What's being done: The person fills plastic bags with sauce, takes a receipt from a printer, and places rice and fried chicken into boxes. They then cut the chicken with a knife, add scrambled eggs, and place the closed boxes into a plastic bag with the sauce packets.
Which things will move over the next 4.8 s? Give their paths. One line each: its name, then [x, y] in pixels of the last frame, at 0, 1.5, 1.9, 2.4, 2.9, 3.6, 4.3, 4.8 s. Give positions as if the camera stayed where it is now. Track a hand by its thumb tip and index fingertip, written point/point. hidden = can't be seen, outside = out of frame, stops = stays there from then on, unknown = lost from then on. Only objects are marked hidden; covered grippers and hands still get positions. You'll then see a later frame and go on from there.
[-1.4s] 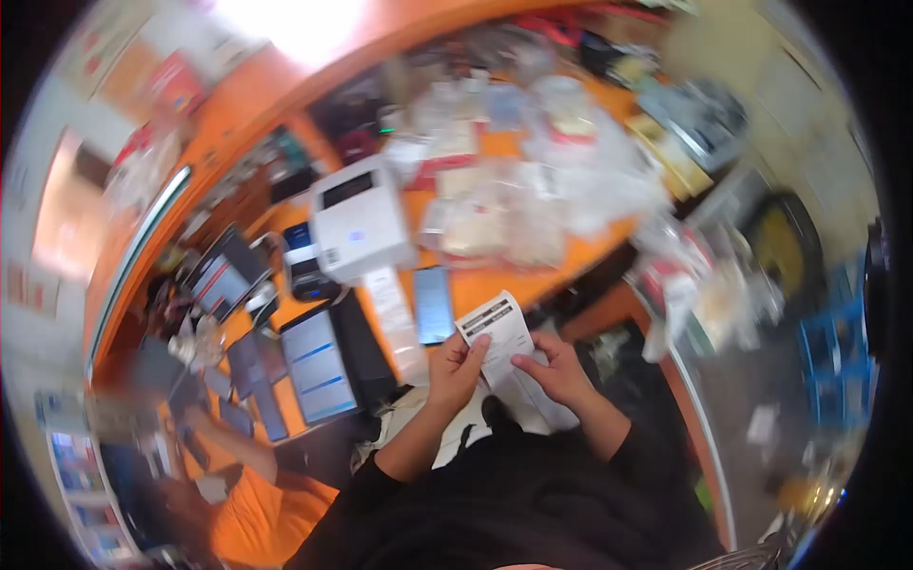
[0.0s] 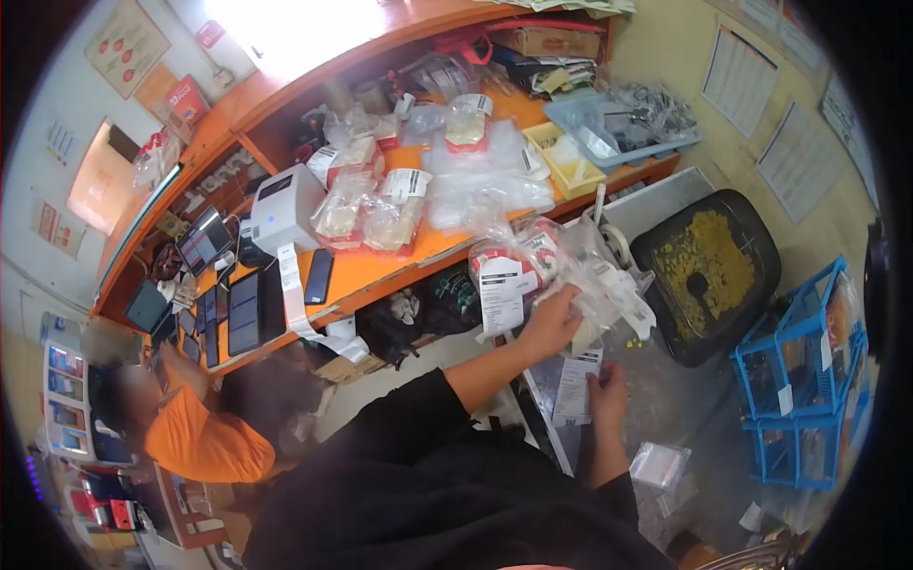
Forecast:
white printed receipt: [576, 388] [304, 334] hidden hidden hidden hidden hidden hidden
smartphone with light blue screen: [318, 276] [318, 276] [301, 273] [280, 261] stops
small white order sticker: hidden hidden [285, 279] [285, 278] [279, 271] [268, 270] [261, 289] [261, 282]
left hand: [576, 318]/[576, 297] [252, 296]/[246, 286] [274, 291]/[272, 279] [287, 285]/[291, 277] [284, 265]/[294, 267] [284, 262]/[293, 262] [279, 259]/[287, 259] [283, 266]/[288, 250]
right hand: [591, 376]/[603, 369] [314, 321]/[311, 318] [310, 279]/[313, 268] [298, 274]/[301, 271] [279, 271]/[283, 264] [275, 268]/[280, 265] [262, 261]/[269, 252] [280, 252]/[285, 247]

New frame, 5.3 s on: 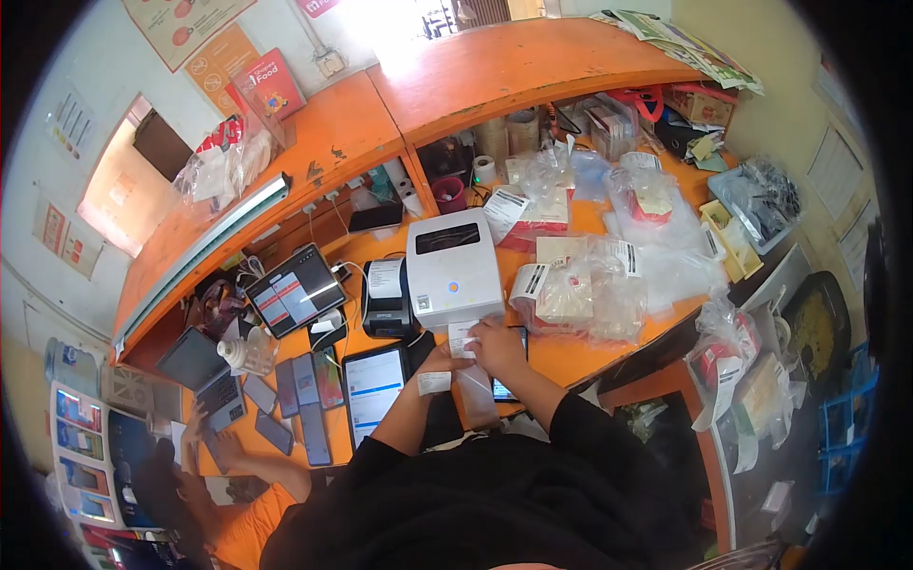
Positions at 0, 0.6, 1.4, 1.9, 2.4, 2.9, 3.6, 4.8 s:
small white order sticker: [435, 382] [435, 382] [543, 467] outside hidden hidden hidden hidden
small white order sticker: [462, 341] [462, 341] [624, 483] hidden hidden hidden hidden hidden
left hand: [472, 364]/[475, 340] [474, 365]/[474, 337] [605, 434]/[612, 417] unknown
right hand: [471, 346]/[475, 341] [471, 343]/[476, 337] [633, 491]/[635, 487] unknown

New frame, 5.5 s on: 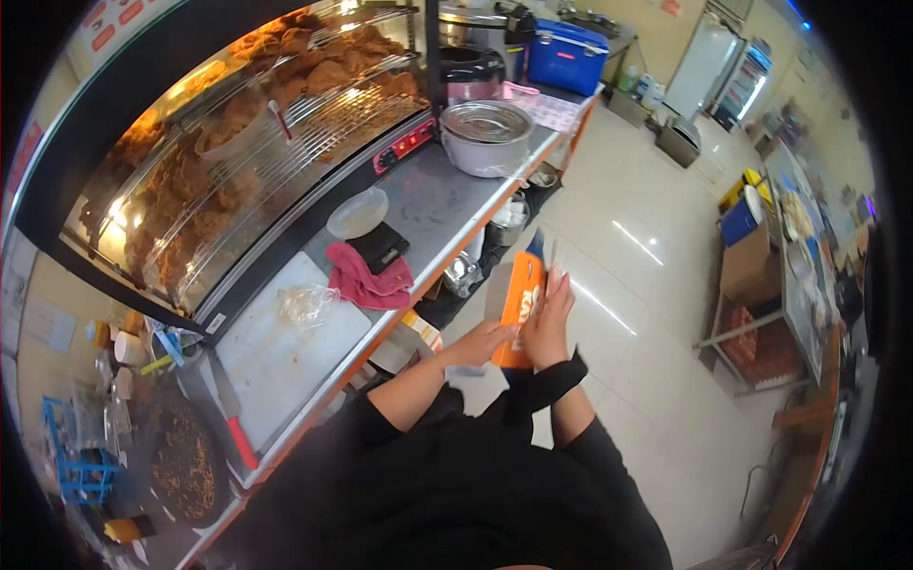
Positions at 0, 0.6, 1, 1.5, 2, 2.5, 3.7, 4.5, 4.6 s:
small white order sticker: [465, 370] [294, 213] [325, 167] [343, 141] [367, 165] hidden hidden hidden hidden
small white order sticker: [553, 256] [461, 96] [393, 93] [334, 91] [347, 103] [329, 97] [236, 230] hidden hidden
orange and blue takeout box: [519, 306] [350, 153] [414, 171] [386, 116] [384, 128] [370, 132] [289, 273] [295, 311] [295, 311]
orange and blue takeout box: [502, 296] [426, 172] stops
round metal pot lid: [486, 121] [486, 121] [486, 121] [486, 121] [486, 121] [486, 121] [485, 123] [554, 105] [550, 107]
wrapped white rice ball: hidden hidden hidden hidden hidden hidden hidden [488, 86] [483, 108]
left hand: [513, 327]/[521, 331] [330, 146]/[340, 150] [402, 123]/[405, 133] [366, 114]/[366, 106] [389, 123]/[389, 124] [364, 110]/[362, 114] [278, 249]/[272, 252] [482, 102]/[473, 81] [489, 122]/[485, 102]
right hand: [535, 308]/[567, 271] [464, 109]/[466, 82] [399, 95]/[362, 85] [356, 138]/[348, 116] [402, 121]/[397, 106] [478, 93]/[474, 84] [479, 122]/[476, 115] [550, 102]/[549, 101] [547, 105]/[547, 105]

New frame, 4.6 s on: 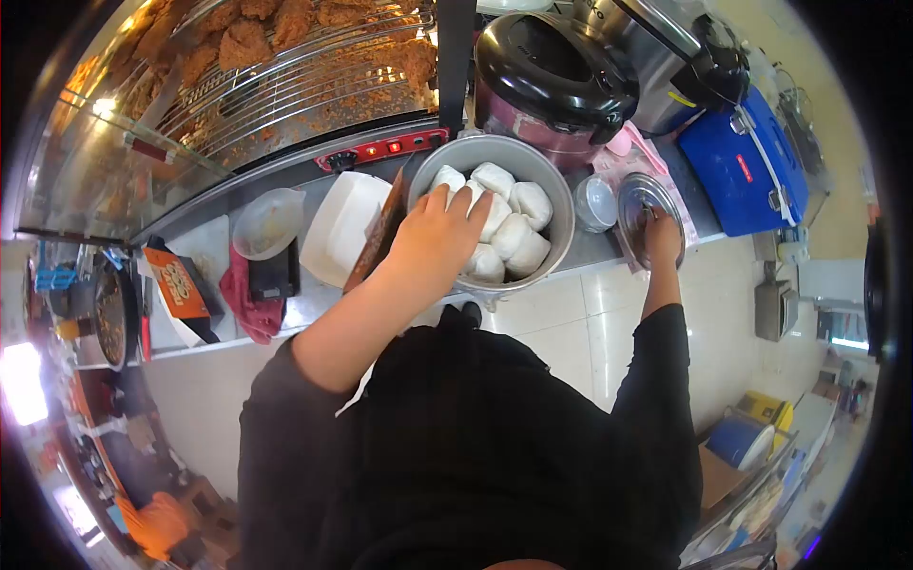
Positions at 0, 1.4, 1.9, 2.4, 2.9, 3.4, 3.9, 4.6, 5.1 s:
orange and blue takeout box: [178, 289] [178, 289] [178, 289] [178, 289] [178, 289] [178, 289] [178, 289] [166, 297] [144, 295]
round metal pot lid: [651, 222] hidden [514, 227] [650, 213] [629, 213] [497, 204] [478, 208] stops
wrapped white rice ball: [459, 211] [170, 282] [183, 292] [183, 292] [183, 292] [183, 292] [183, 292] [162, 302] [151, 300]
wrapped white rice ball: hidden [278, 221] [214, 267] stops
left hand: [455, 239]/[483, 197] [174, 301]/[162, 275] [177, 300]/[157, 277] [203, 393]/[201, 389] [217, 421]/[213, 421] [137, 346]/[131, 343] [133, 275]/[134, 272] [135, 308]/[136, 304] [178, 306]/[173, 295]
right hand: [653, 214]/[656, 210] [320, 233]/[307, 173] [331, 177]/[329, 156] [651, 221]/[658, 210] [645, 234]/[644, 203] [520, 208]/[517, 181] [205, 375]/[186, 364] [310, 298]/[337, 307] [364, 296]/[365, 287]

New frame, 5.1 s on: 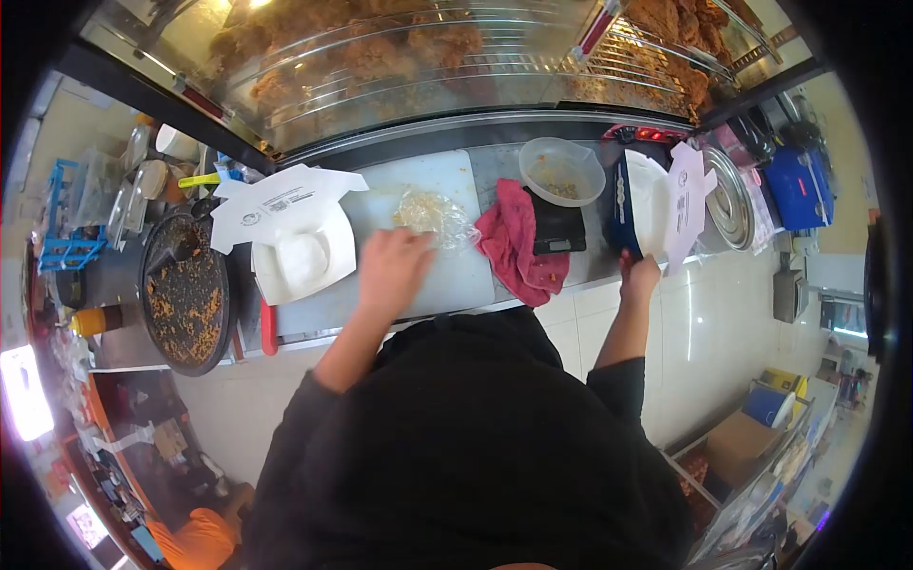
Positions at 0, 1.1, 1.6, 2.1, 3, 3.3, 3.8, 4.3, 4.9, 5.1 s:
orange and blue takeout box: [301, 249] [301, 249] [301, 249] [301, 249] [301, 249] [301, 249] [301, 244] [293, 259] [173, 312] [170, 313]
orange and blue takeout box: [645, 204] [498, 228] stops
wrapped white rice ball: [301, 258] [301, 258] [301, 258] [301, 258] [301, 258] [301, 258] [301, 258] [285, 271] [182, 323] [182, 321]
fried chicken piece: hidden hidden hidden hidden hidden hidden hidden [753, 101] [305, 279] [302, 282]
fried chicken piece: hidden hidden hidden hidden outside outside outside [759, 69] [326, 249] [346, 247]
left hand: [430, 256]/[425, 239] [498, 220]/[503, 202] [681, 282]/[702, 261] [730, 250]/[738, 241] [510, 346]/[500, 334] [457, 349]/[447, 336] [265, 285]/[249, 289] [230, 285]/[231, 283] [168, 356]/[175, 361] [177, 340]/[175, 347]
right hand: [646, 253]/[638, 246] [524, 286]/[514, 260] [768, 211]/[707, 133] [807, 190]/[775, 114] unknown

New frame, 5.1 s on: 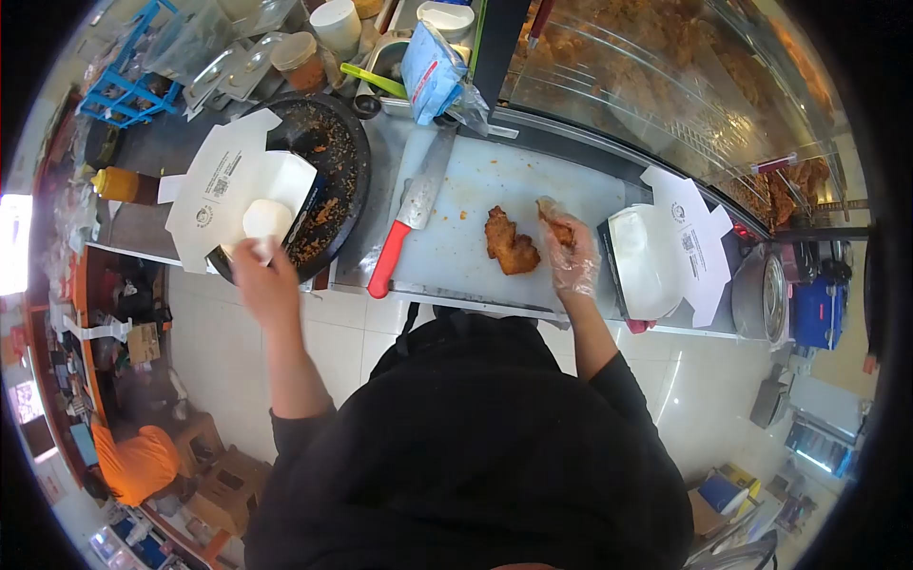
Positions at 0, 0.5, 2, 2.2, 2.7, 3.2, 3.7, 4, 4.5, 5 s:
red-handled knife: [405, 218] [408, 217] [555, 281] [599, 304] [571, 286] [553, 284] [542, 265] [536, 273] [517, 275] [499, 283]
fried chicken piece: [509, 244] [509, 244] [518, 246] [523, 261] stops
fried chicken piece: [556, 224] [533, 209] [549, 217] [550, 223] [509, 226] [492, 233] stops
left hand: [278, 239]/[265, 248] [400, 274]/[376, 264] [467, 276]/[502, 240] [505, 258]/[555, 212] [509, 251]/[507, 212] [549, 175]/[554, 172] [541, 172]/[538, 174] [523, 173]/[520, 176] [501, 172]/[497, 176] [475, 177]/[470, 184]
right hand: [538, 239]/[551, 215] [503, 255]/[532, 203] [572, 322]/[581, 317] [600, 342]/[602, 345] [583, 311]/[590, 321] [566, 310]/[581, 320] [553, 290]/[567, 300] [550, 292]/[563, 306] [527, 296]/[543, 307] [509, 304]/[526, 312]

